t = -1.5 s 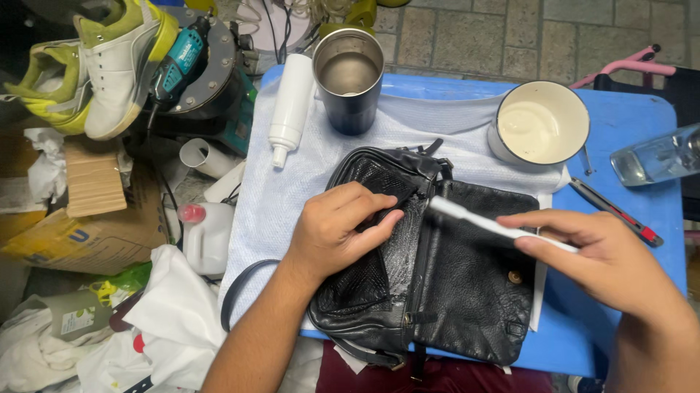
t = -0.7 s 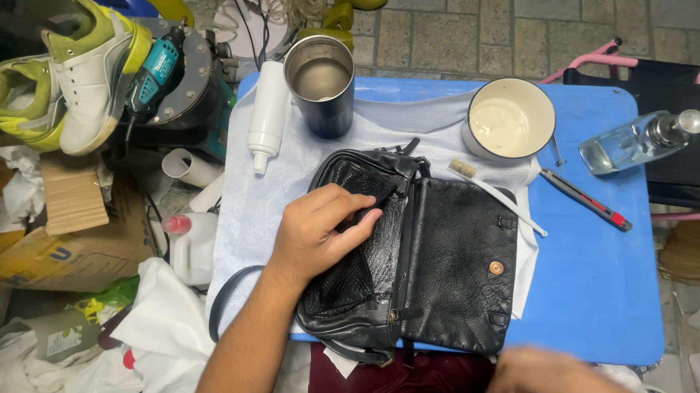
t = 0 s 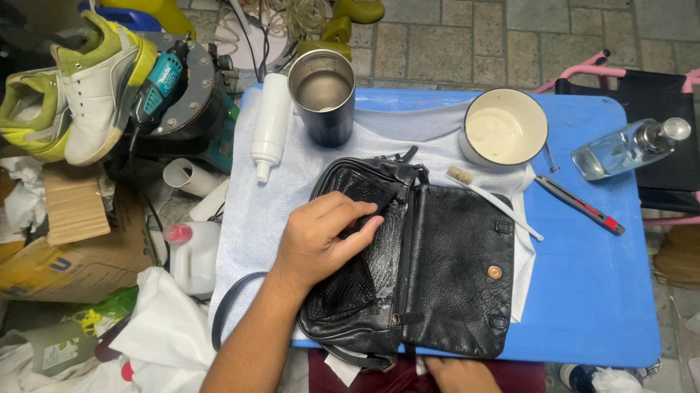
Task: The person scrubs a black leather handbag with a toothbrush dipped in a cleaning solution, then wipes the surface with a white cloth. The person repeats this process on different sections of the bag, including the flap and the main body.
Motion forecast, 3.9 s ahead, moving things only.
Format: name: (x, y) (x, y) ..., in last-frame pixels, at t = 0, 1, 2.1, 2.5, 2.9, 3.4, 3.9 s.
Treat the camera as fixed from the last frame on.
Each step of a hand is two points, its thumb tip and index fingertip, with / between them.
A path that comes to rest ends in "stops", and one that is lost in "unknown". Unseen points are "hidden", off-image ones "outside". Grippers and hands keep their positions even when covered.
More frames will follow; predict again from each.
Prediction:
small white wiping cloth: (421, 366) (439, 198) (400, 213) (395, 208) (408, 236) (427, 274) (446, 248)
left hand: (378, 221)/(372, 208) (376, 221)/(370, 208) (373, 264)/(354, 216) (368, 273)/(333, 206) (378, 264)/(345, 194) (375, 253)/(348, 199) (383, 259)/(357, 217)
right hand: (502, 360)/(507, 336) (435, 245)/(453, 190) (386, 262)/(380, 252) (368, 263)/(360, 249) (386, 302)/(397, 298) (458, 287)/(432, 287) (447, 288)/(444, 236)

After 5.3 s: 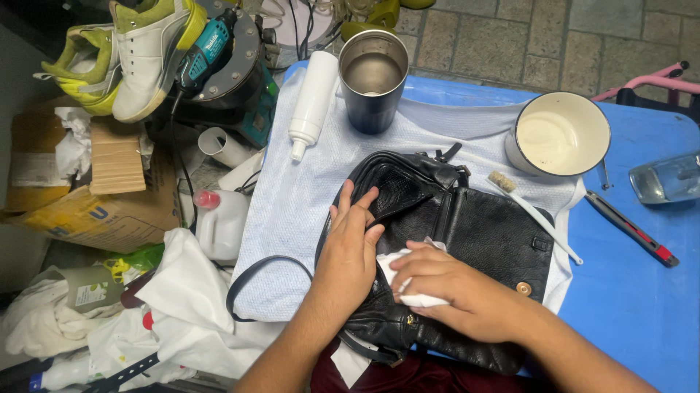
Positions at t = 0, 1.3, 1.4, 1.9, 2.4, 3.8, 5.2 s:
black leather handbag: (429, 262) (437, 261) (442, 261) (448, 260) (443, 254) stops
small white wiping cloth: (409, 277) (436, 229) (424, 242) (431, 227) (455, 207) (424, 269) (513, 309)
left hand: (378, 226)/(374, 200) (384, 226)/(374, 228) (382, 225)/(374, 226) (397, 238)/(383, 240) (425, 258)/(415, 250) (381, 215)/(373, 206) (485, 343)/(493, 277)
right hand: (416, 313)/(399, 302) (437, 244)/(441, 217) (405, 264)/(404, 232) (407, 252)/(426, 210) (413, 248)/(414, 207) (407, 290)/(383, 236) (496, 308)/(504, 266)

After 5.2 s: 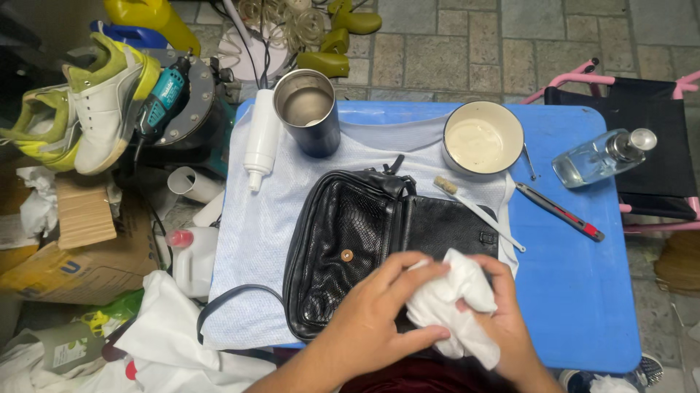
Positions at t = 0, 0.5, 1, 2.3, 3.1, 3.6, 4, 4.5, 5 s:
black leather handbag: (388, 251) (388, 251) (388, 251) (400, 264) (420, 277) (422, 293) (375, 274) (375, 255) (367, 252)
white toothbrush: (480, 213) (480, 213) (480, 206) (498, 214) (557, 269) (547, 306) (478, 381) (530, 262) (478, 215)
small white wiping cloth: (454, 302) (430, 368) (416, 360) (421, 369) stops
left hand: (440, 337)/(439, 275) (430, 373)/(424, 360) (440, 379)/(435, 364) (334, 193)/(329, 187) (368, 229)/(337, 216) (345, 294)/(307, 277) (348, 200)/(332, 182) (326, 189)/(316, 177) (294, 266)/(241, 257)
right hand: (461, 304)/(464, 263) (563, 263)/(563, 246) (509, 231)/(511, 218) (478, 234)/(487, 209) (510, 315)/(535, 303) (500, 342)/(533, 330) (438, 378)/(473, 377) (489, 289)/(497, 260) (457, 247)/(477, 224)

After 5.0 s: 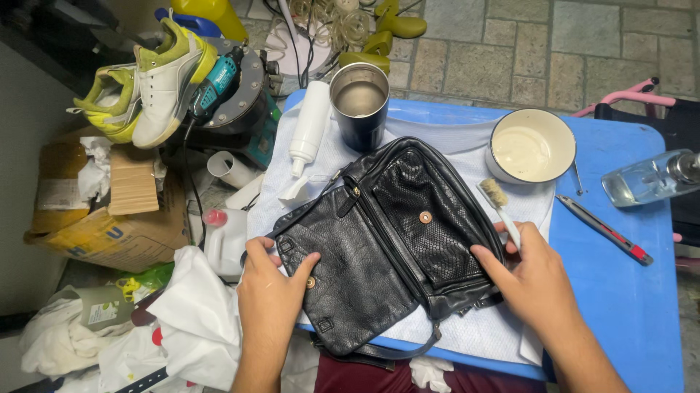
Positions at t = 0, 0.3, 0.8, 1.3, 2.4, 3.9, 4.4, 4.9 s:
black leather handbag: (388, 249) (398, 252) (383, 243) (385, 242) (381, 238) stops
white toothbrush: (506, 222) (539, 246) (531, 278) (522, 262) (530, 270) (565, 283) (502, 270) (511, 235)
left hand: (315, 256)/(265, 242) (303, 244)/(278, 238) (300, 216)/(291, 212) (415, 232)/(392, 206) (437, 267)/(446, 258) (421, 314)/(421, 267) (410, 260)/(398, 250) (395, 247)/(397, 228)
right hand: (479, 254)/(502, 233) (496, 271)/(513, 254) (504, 308)/(515, 286) (498, 291)/(515, 278) (478, 295)/(502, 257) (501, 298)/(518, 272) (449, 313)/(486, 237) (457, 278)/(482, 247)

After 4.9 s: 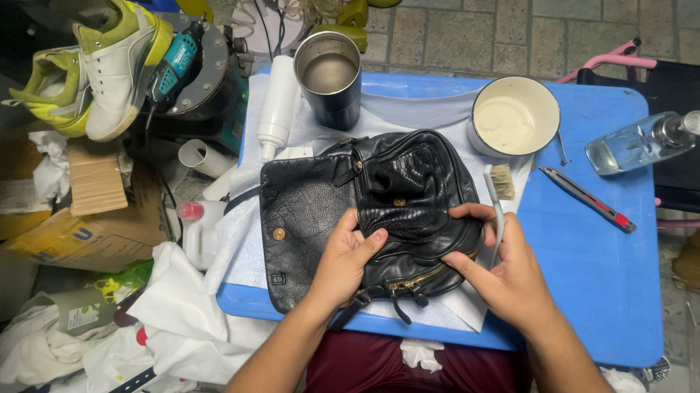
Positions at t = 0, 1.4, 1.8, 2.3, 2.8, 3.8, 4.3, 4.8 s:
black leather handbag: (366, 224) (376, 222) (380, 215) (373, 216) (376, 217) (371, 222) (377, 222) (377, 222)
white toothbrush: (499, 213) (552, 135) (540, 123) (504, 230) (507, 244) (479, 227) (469, 181) (461, 175)
left hand: (382, 232)/(382, 213) (402, 217)/(412, 202) (422, 253)/(430, 228) (415, 225)/(380, 171) (412, 236)/(402, 177) (413, 222)/(401, 194) (508, 361)/(506, 310) outside/(550, 369)
right hand: (446, 260)/(470, 227) (572, 161)/(573, 150) (552, 135)/(552, 127) (529, 238)/(517, 221) (528, 248)/(515, 233) (490, 233)/(491, 221) (481, 195)/(482, 184) (473, 195)/(465, 185)

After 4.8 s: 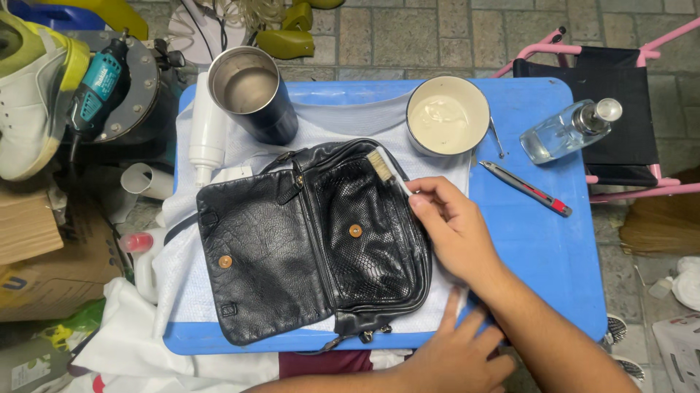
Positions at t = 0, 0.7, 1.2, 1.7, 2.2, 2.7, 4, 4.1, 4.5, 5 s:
white toothbrush: (399, 182) (542, 193) (523, 260) (514, 226) (470, 128) (441, 255) (450, 228) (440, 216) (444, 263) (440, 249)
red and black utility knife: (525, 188) (521, 187) (499, 236) (470, 265) stops
pale blue-white towel: (317, 215) (325, 219) (326, 213) (336, 218) stops
left hand: outside/(508, 361) (487, 339)/(494, 288) (486, 375)/(491, 325) (453, 387)/(462, 378) (346, 228)/(313, 239) (380, 284)/(338, 261) (376, 280)/(354, 227) (388, 274)/(369, 220) (342, 247)/(368, 215) (341, 255)/(360, 231)
right hand: (412, 201)/(405, 191) (533, 201)/(552, 183) (508, 278)/(519, 271) (505, 251)/(517, 231) (485, 135)/(493, 133) (458, 263)/(456, 247) (469, 245)/(475, 236) (460, 228)/(464, 219) (458, 266)/(458, 250) (447, 250)/(451, 236)

